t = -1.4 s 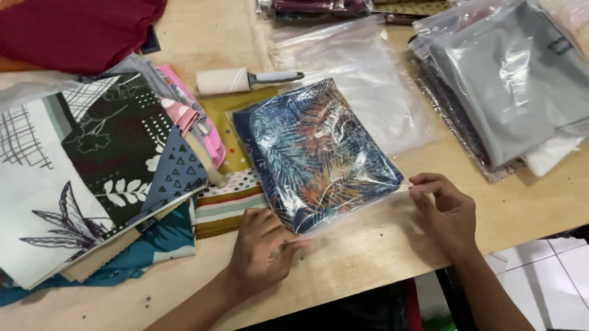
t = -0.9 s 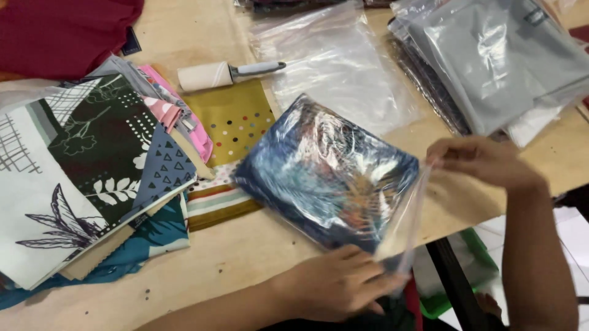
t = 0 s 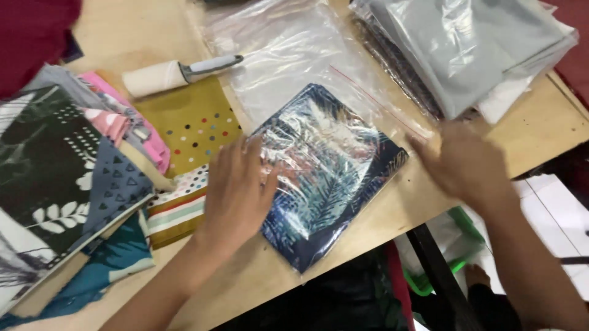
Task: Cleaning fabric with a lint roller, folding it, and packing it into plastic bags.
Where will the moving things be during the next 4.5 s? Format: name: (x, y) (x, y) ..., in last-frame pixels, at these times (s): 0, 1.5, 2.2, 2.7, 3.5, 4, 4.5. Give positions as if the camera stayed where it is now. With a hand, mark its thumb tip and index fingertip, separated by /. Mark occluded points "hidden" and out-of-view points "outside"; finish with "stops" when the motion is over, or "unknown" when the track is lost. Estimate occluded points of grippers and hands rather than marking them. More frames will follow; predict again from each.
blue leaf-print fabric in clear plastic bag: (324, 175) hidden hidden hidden hidden (418, 40) (418, 40)
green and white botanical patterned fabric: (41, 184) (41, 184) (41, 184) (38, 188) (70, 199) (325, 242) (340, 176)
left hand: (280, 173)/(260, 139) (280, 234)/(266, 192) (279, 241)/(265, 212) (267, 241)/(272, 211) outside (155, 309)/(135, 302) (156, 188)/(123, 166)

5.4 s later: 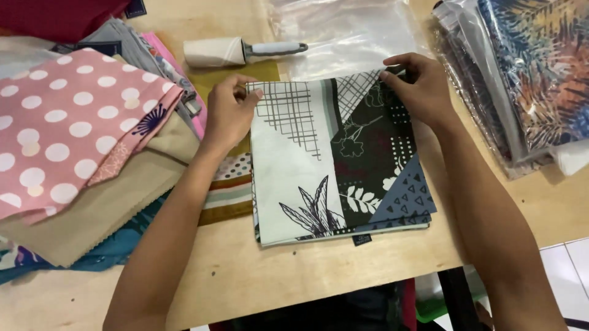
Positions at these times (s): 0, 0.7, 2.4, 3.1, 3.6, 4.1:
green and white botanical patterned fabric: (336, 158) (328, 160) (316, 179) (350, 158) (438, 171) (386, 244)
left hand: (259, 90)/(255, 83) (285, 141)/(274, 102) (257, 113)/(266, 89) (296, 167)/(290, 157) (261, 239)/(256, 236) (190, 183)/(181, 172)
right hand: (379, 75)/(382, 66) (348, 101)/(347, 76) (286, 145)/(295, 161) outside/(477, 4) unknown

